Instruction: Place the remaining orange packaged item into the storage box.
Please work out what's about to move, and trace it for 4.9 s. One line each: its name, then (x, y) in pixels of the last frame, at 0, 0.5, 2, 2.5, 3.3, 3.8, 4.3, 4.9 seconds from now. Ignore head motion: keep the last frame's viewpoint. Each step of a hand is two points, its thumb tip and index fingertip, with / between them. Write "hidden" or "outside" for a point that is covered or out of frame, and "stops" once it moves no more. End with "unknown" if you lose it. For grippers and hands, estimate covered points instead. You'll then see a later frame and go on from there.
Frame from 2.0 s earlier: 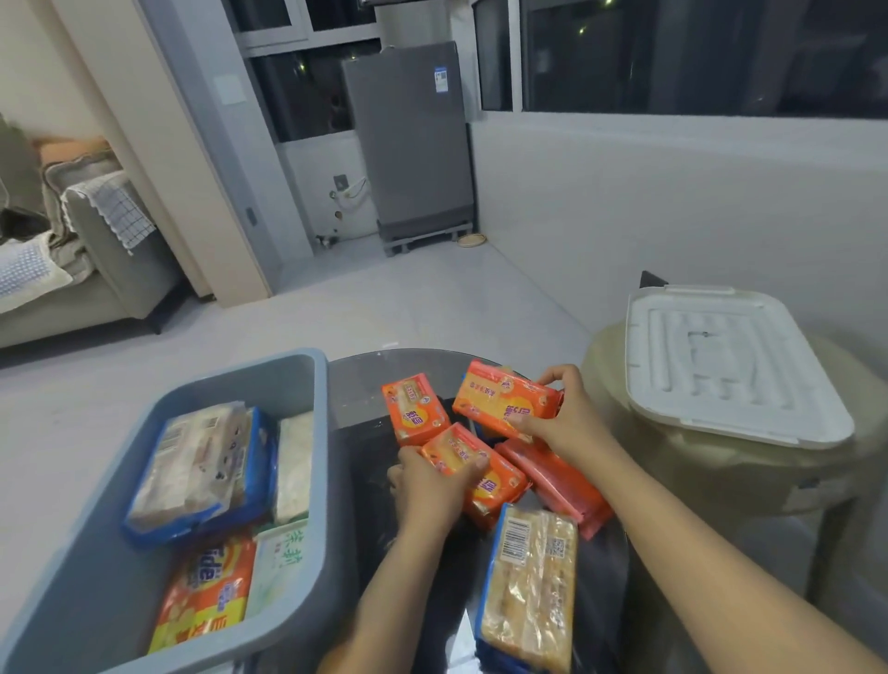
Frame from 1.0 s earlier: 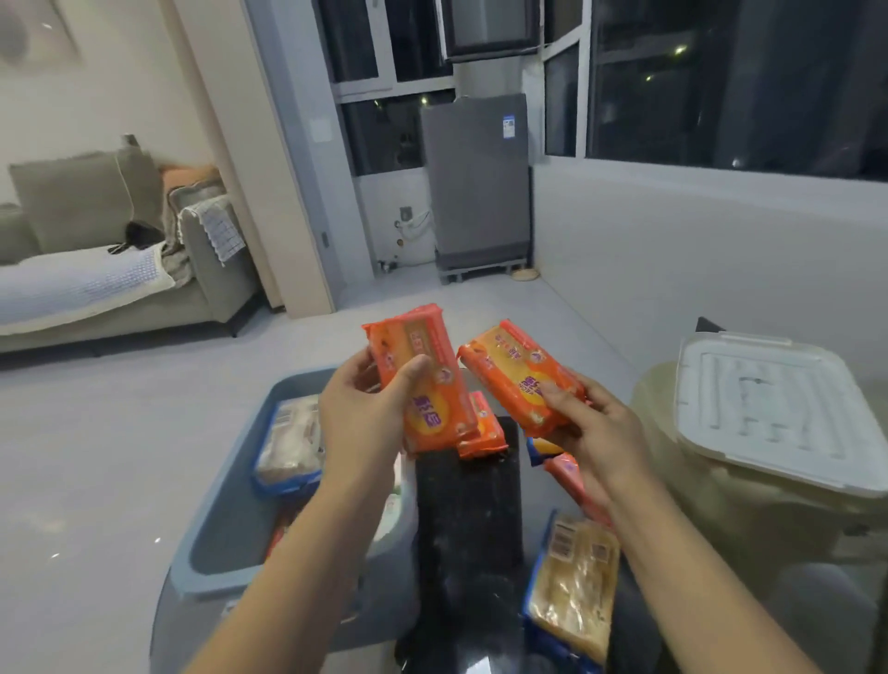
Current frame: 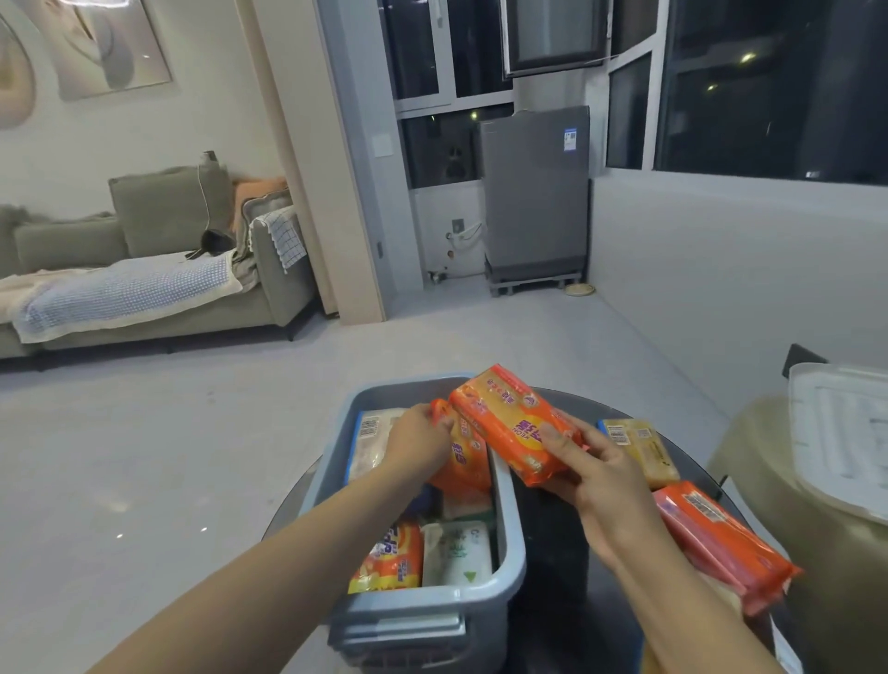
orange soap bar packet: (462, 452) (455, 454) (463, 493) stops
orange soap bar packet: (511, 421) (513, 421) (472, 409) (455, 437) (462, 435) (453, 428) stops
yellow and blue soap packet: (715, 605) (715, 605) (715, 605) (715, 605) (715, 605) (715, 605) (715, 605) (708, 626)
left hand: (450, 412)/(444, 410) (443, 423)/(435, 417) (466, 399)/(459, 389) (441, 417)/(443, 424) (467, 416)/(454, 390) (500, 407)/(506, 391) (652, 494)/(636, 466) (678, 574)/(686, 538)
right hand: (543, 432)/(542, 411) (544, 428)/(547, 414) (498, 425)/(502, 398) (479, 452)/(484, 413) (488, 455)/(489, 427) (558, 470)/(548, 441) (695, 513)/(683, 503) (696, 588)/(684, 550)

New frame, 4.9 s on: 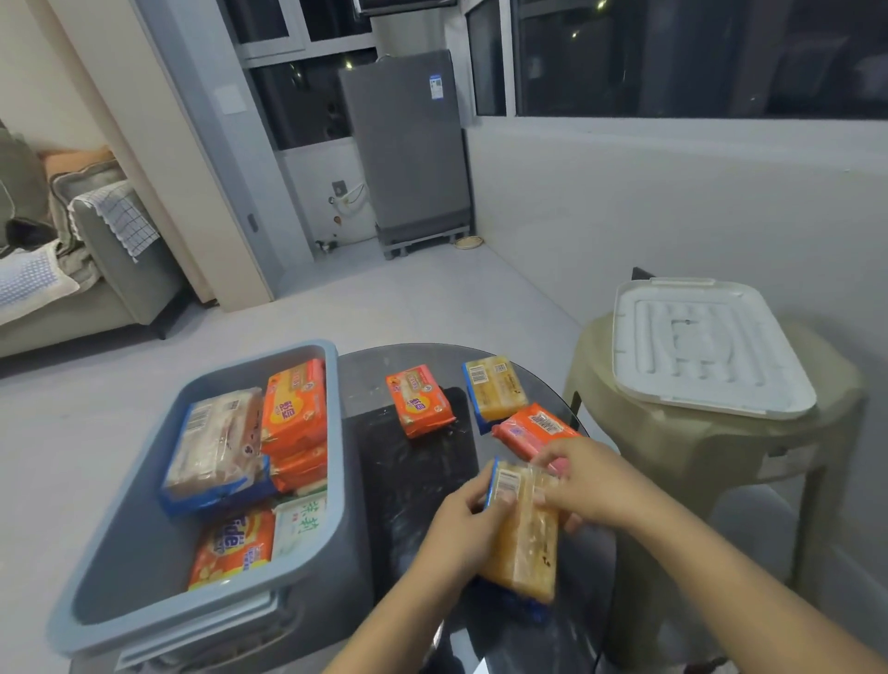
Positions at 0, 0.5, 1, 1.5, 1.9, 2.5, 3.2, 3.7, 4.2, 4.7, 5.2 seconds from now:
yellow and blue soap packet: (522, 529) (530, 405) (572, 383) (582, 362) (523, 374) (346, 418) (326, 420) (327, 423) (322, 431) (279, 453) (286, 487)
yellow and blue soap packet: (495, 391) (495, 391) (495, 380) (487, 350) (406, 336) (267, 483) (293, 501) (300, 505) (306, 506) (279, 540) hidden
left hand: (515, 489)/(520, 456) (501, 378)/(514, 374) (518, 373)/(457, 382) (502, 339)/(459, 334) (418, 315)/(360, 311) (271, 447)/(277, 453) (301, 497)/(297, 509) (313, 485)/(289, 509) (311, 465)/(289, 502) (251, 391)/(290, 426) (278, 460)/(285, 464)
right hand: (533, 496)/(525, 466) (533, 385)/(527, 407) (571, 367)/(567, 381) (579, 349)/(577, 363) (530, 346)/(521, 367) (388, 370)/(376, 400) (372, 378)/(362, 410) (365, 384)/(354, 414) (352, 385)/(344, 411) (315, 398)/(295, 436) (316, 442)/(328, 411)

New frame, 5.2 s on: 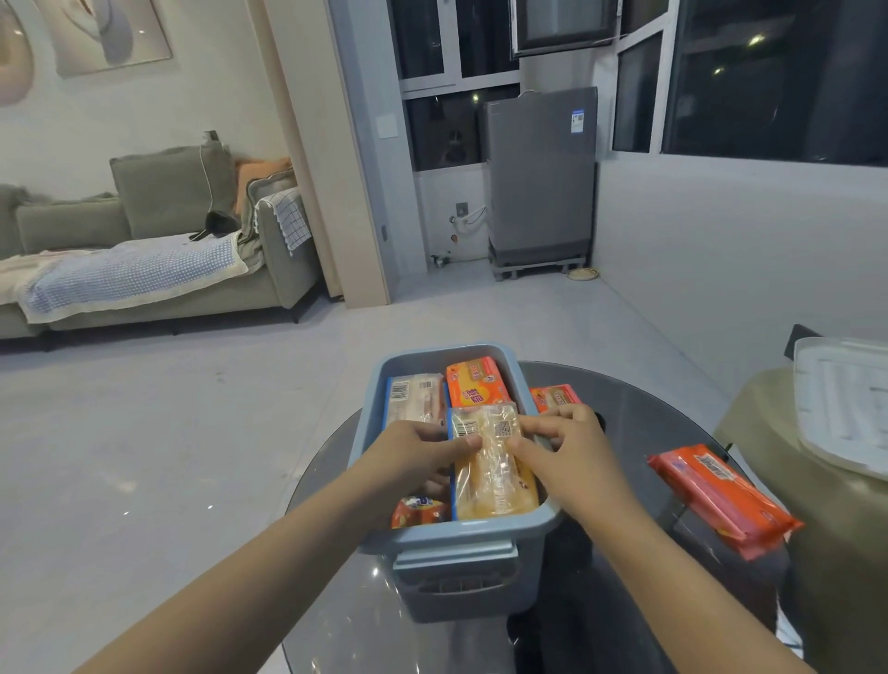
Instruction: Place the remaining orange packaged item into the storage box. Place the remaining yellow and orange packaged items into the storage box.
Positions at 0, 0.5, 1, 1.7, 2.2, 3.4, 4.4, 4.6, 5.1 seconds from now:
orange soap bar packet: (555, 399) (555, 399) (555, 399) (555, 399) (566, 407) (629, 373) (425, 474) (423, 481) (428, 493)
large red-orange packet: (723, 499) (723, 499) (723, 499) (723, 499) (710, 499) (766, 469) (563, 442) (561, 442) (565, 452)
left hand: (478, 437)/(473, 443) (485, 433)/(474, 458) (488, 416)/(466, 400) (665, 418)/(658, 414) (590, 408)/(541, 425) (620, 368)/(583, 355) (436, 452)/(419, 424) (436, 457)/(406, 441) (438, 498)/(425, 469)
right hand: (510, 430)/(515, 406) (514, 433)/(515, 393) (527, 441)/(528, 402) (703, 458)/(700, 451) (691, 482)/(724, 490) (760, 438)/(767, 421) (556, 421)/(555, 398) (556, 420)/(554, 396) (562, 428)/(555, 402)

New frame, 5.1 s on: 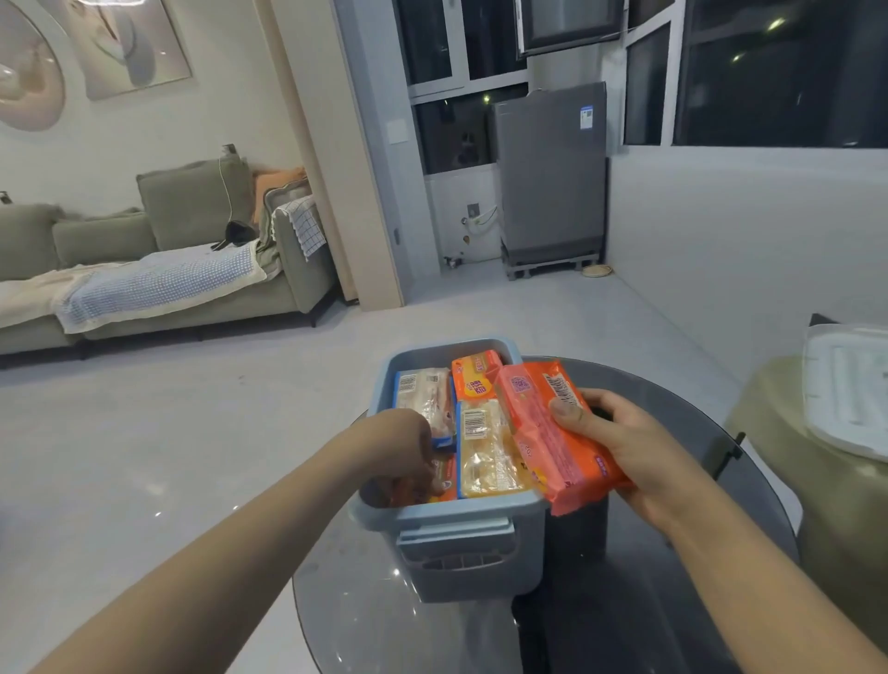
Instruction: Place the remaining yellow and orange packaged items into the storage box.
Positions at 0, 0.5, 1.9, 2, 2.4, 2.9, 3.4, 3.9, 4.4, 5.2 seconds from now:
large red-orange packet: (559, 434) (562, 440) (421, 451) (423, 452) (433, 458) (438, 470) (567, 395) stops
blue plastic storage box: (455, 472) (455, 472) (455, 472) (455, 472) (455, 472) (455, 472) (459, 476) (524, 457) (528, 458) (502, 437)
left hand: (443, 483)/(431, 457) (437, 467)/(431, 458) (388, 419)/(384, 440) (393, 413)/(380, 443) (403, 415)/(402, 398) (403, 427)/(422, 418) (384, 427)/(398, 418) (492, 421)/(446, 418) (441, 396)/(444, 409) (469, 414)/(466, 422)
right hand: (554, 410)/(552, 389) (548, 418)/(550, 391) (404, 429)/(435, 430) (408, 422)/(439, 430) (418, 427)/(430, 384) (424, 436)/(434, 408) (475, 433)/(479, 411) (623, 378)/(641, 366) (593, 438)/(642, 417) (610, 378)/(603, 361)

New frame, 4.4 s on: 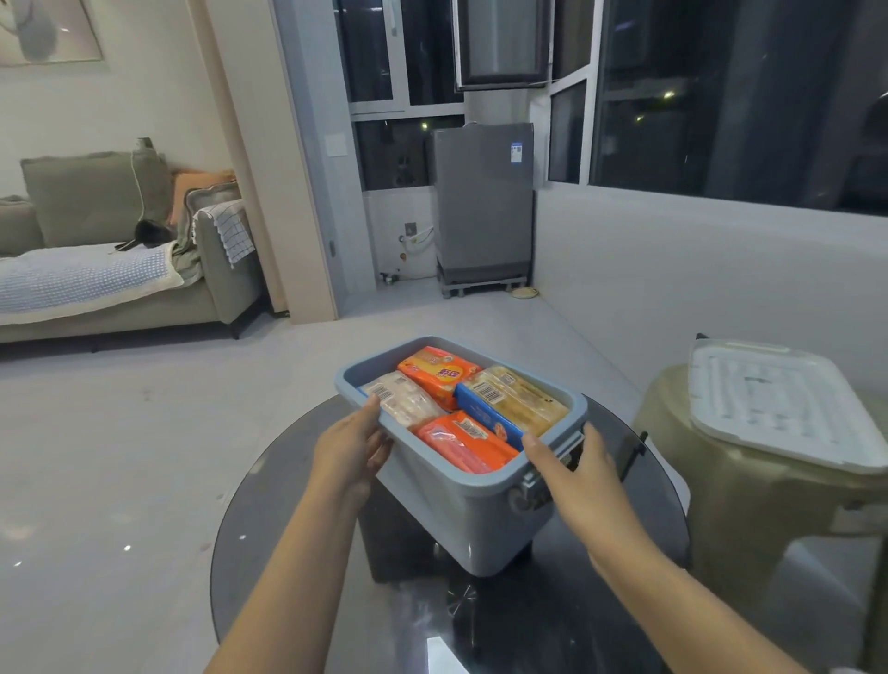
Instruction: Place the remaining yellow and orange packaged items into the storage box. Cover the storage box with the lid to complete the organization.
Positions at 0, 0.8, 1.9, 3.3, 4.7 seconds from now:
blue plastic storage box: (465, 452) (440, 435) (451, 421) (454, 439) (454, 439)
white plastic box lid: (781, 403) (781, 403) (781, 403) (812, 405) (584, 267)
left hand: (381, 396)/(384, 410) (409, 412)/(406, 421) (449, 397)/(439, 402) (716, 423)/(717, 444) (455, 301)/(449, 301)
right hand: (523, 429)/(564, 412) (537, 379)/(531, 364) (551, 364)/(551, 353) (756, 446)/(750, 449) (654, 285)/(643, 285)

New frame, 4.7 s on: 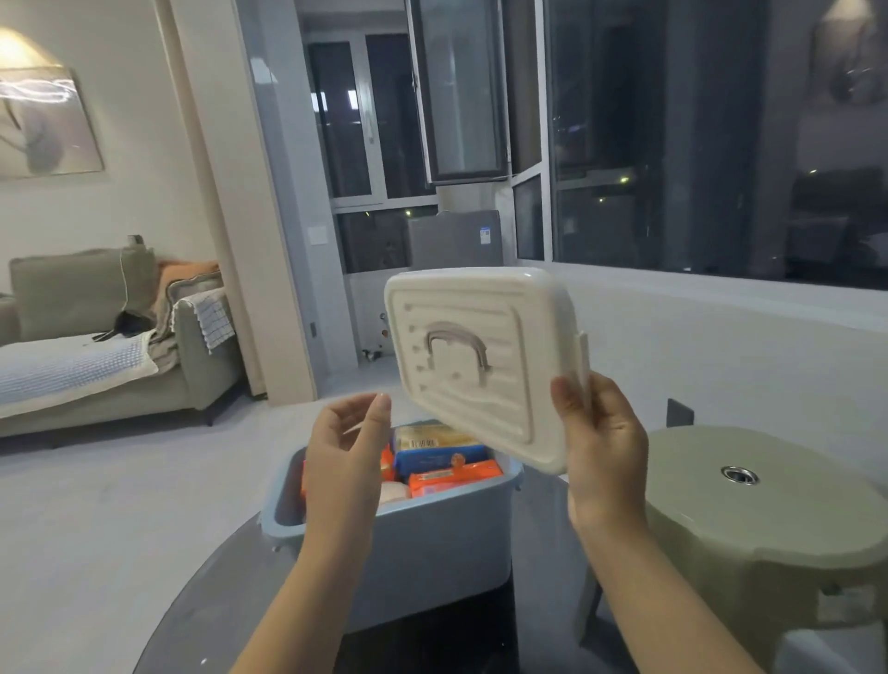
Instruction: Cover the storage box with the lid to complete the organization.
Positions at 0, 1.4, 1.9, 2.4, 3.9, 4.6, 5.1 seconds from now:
white plastic box lid: (483, 364) (388, 463) stops
left hand: (381, 395)/(376, 395) (281, 494)/(287, 492) (287, 492)/(270, 471) (281, 491)/(254, 476) (279, 487)/(277, 478) stops
right hand: (563, 374)/(555, 374) (494, 436)/(504, 420) (490, 452)/(489, 440) (492, 446)/(525, 426) (485, 453)/(493, 429) (486, 453)/(497, 429) (488, 447)/(487, 425)

